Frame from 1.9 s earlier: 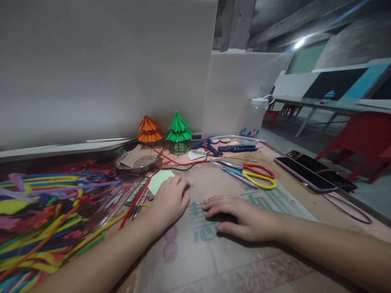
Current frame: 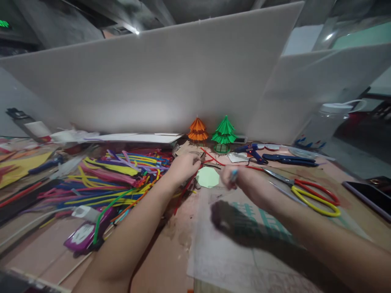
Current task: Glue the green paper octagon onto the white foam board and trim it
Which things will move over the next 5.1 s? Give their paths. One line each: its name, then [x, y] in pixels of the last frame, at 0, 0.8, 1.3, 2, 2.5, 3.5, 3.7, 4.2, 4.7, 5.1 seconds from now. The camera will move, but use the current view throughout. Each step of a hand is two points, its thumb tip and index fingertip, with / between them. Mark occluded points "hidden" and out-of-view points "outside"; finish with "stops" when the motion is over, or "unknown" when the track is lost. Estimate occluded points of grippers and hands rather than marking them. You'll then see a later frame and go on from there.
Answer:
green paper octagon: [208, 177] [208, 177] [208, 177] [208, 177] [208, 178] [208, 178] [213, 165] [246, 219] stops
white foam board square: [167, 135] [167, 135] [182, 137] [229, 142] [280, 210] [266, 239] [265, 242] [254, 226] stops
light blue craft knife: [233, 175] [181, 199] stops
left hand: [200, 161]/[201, 163] [195, 149]/[193, 149] [182, 134]/[180, 131] [203, 125]/[198, 124] [256, 201]/[238, 198] [205, 177]/[206, 163] [203, 165]/[207, 162] [246, 211]/[245, 198] [244, 210]/[246, 198] [236, 207]/[242, 195]
right hand: [232, 168]/[230, 192] [232, 211]/[222, 211] [234, 202]/[226, 206] [279, 162]/[250, 166] [331, 211]/[313, 206] [282, 217]/[274, 204] [288, 281]/[262, 219] [279, 217]/[263, 201] [272, 243]/[256, 231] [272, 246]/[257, 231]

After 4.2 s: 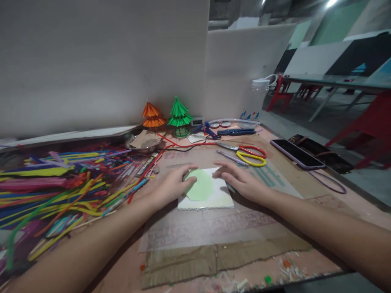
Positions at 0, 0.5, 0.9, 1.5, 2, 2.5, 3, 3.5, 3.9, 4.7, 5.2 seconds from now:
right hand: [221, 174]/[212, 166] [217, 196]/[206, 192] [217, 199]/[208, 192] [216, 203]/[207, 192] [216, 209]/[208, 195] [216, 205]/[208, 192] [216, 199]/[208, 189] [223, 208]/[221, 210] [221, 208]/[216, 207] [218, 207]/[212, 201] [218, 203]/[212, 201]

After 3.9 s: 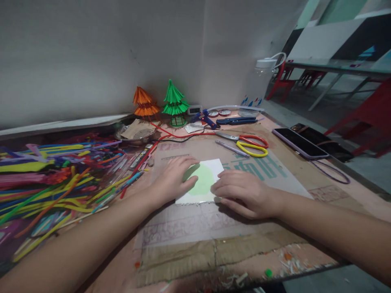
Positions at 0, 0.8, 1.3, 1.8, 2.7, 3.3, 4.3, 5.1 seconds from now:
green paper octagon: [200, 180] [199, 179] [199, 179] [198, 179] [199, 182] [195, 165] [192, 190] [195, 190]
blue hot glue gun: [204, 118] [204, 118] [204, 118] [204, 118] [204, 118] [204, 118] [220, 121] hidden
left hand: [195, 176]/[198, 164] [195, 176]/[196, 165] [195, 176]/[196, 156] [198, 183]/[196, 164] [199, 185]/[200, 159] [188, 161]/[191, 164] [176, 195]/[185, 194] [174, 196]/[181, 197]
right hand: [221, 203]/[215, 201] [218, 201]/[211, 195] [217, 197]/[211, 195] [217, 196]/[210, 194] [221, 187]/[212, 183] [216, 129]/[216, 119] [215, 129]/[221, 136] unknown

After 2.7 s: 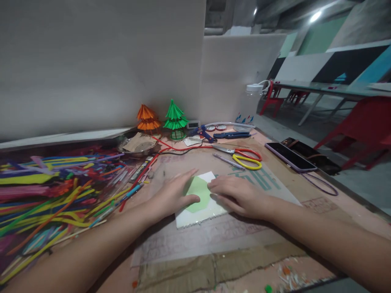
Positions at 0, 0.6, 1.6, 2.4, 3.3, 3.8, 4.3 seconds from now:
green paper octagon: [197, 195] [194, 177] [191, 202] stops
blue hot glue gun: [202, 133] [202, 133] [216, 136] hidden [206, 182] [210, 183] [206, 183]
left hand: [198, 198]/[198, 171] [187, 173]/[190, 176] [175, 207]/[184, 207] [174, 209]/[180, 210] stops
right hand: [219, 200]/[210, 196] [213, 143]/[213, 134] [212, 143]/[218, 149] unknown

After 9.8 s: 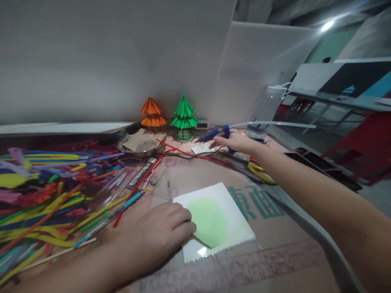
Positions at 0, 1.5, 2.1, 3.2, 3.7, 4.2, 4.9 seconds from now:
green paper octagon: [207, 221] [207, 220] [208, 220] [209, 212] [211, 215] [220, 186] [219, 171]
red pipe cleaner: [194, 155] [194, 155] [181, 148] [192, 150] stops
left hand: [188, 227]/[193, 230] [193, 230]/[190, 232] [191, 228]/[190, 231] [194, 194]/[189, 205] [205, 191]/[202, 197] [186, 139]/[183, 139] [189, 121]/[183, 118]

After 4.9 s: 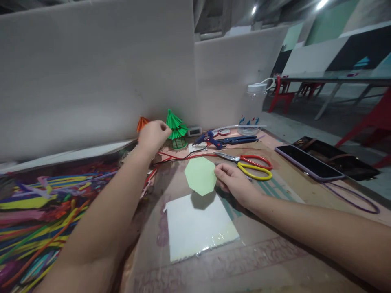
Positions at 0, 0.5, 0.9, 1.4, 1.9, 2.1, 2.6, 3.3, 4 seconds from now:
green paper octagon: [201, 176] [196, 183] [192, 195] [194, 212] [198, 216] stops
left hand: [175, 133]/[170, 131] [181, 180]/[174, 186] [172, 191]/[177, 211] [183, 203]/[174, 219] [181, 209]/[172, 221] [181, 210]/[172, 221] [181, 208]/[172, 222] [184, 219]/[196, 215] [189, 225]/[196, 223]
right hand: [212, 168]/[218, 177] [209, 176]/[215, 184] [205, 188]/[213, 195] [204, 198]/[212, 206] [205, 199]/[213, 205] [206, 200]/[213, 205] [205, 199]/[213, 203] [205, 199]/[213, 203] [203, 222]/[203, 228]

